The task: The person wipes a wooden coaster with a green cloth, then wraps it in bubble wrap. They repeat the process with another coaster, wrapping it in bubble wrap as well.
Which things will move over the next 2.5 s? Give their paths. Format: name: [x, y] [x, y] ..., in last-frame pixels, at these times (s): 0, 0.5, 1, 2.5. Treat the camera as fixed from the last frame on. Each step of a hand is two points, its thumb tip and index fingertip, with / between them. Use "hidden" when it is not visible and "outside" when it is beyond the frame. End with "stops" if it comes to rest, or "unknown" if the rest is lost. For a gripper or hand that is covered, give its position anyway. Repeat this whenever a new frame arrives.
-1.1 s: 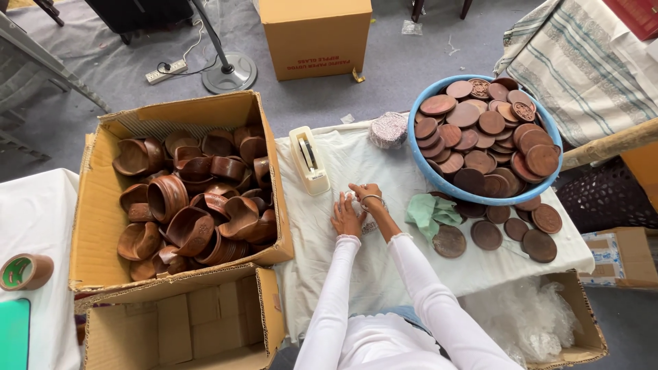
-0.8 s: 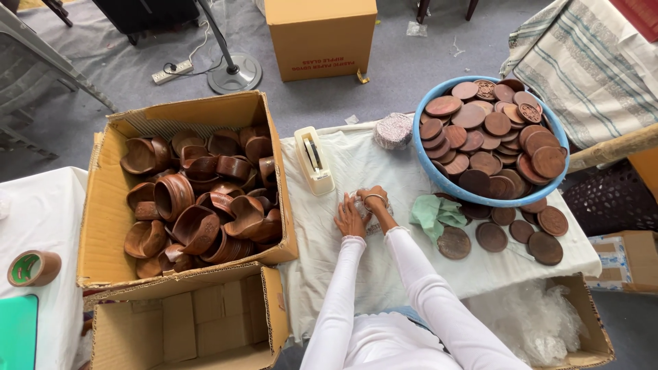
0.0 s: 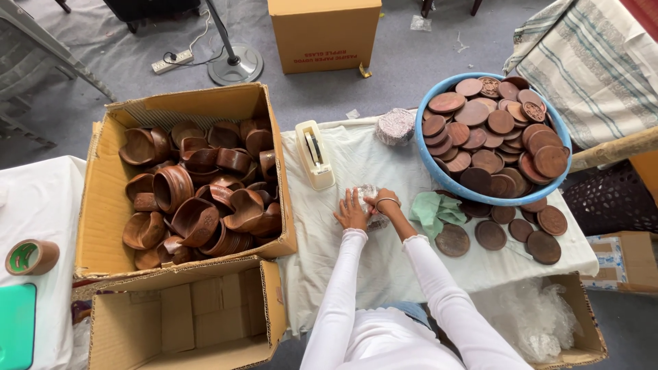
left hand: [373, 211]/[354, 186] [374, 206]/[360, 185] [367, 211]/[355, 191] [353, 212]/[342, 193]
right hand: [362, 198]/[371, 209] [368, 201]/[381, 210] [329, 160]/[335, 155] [375, 184]/[375, 194]

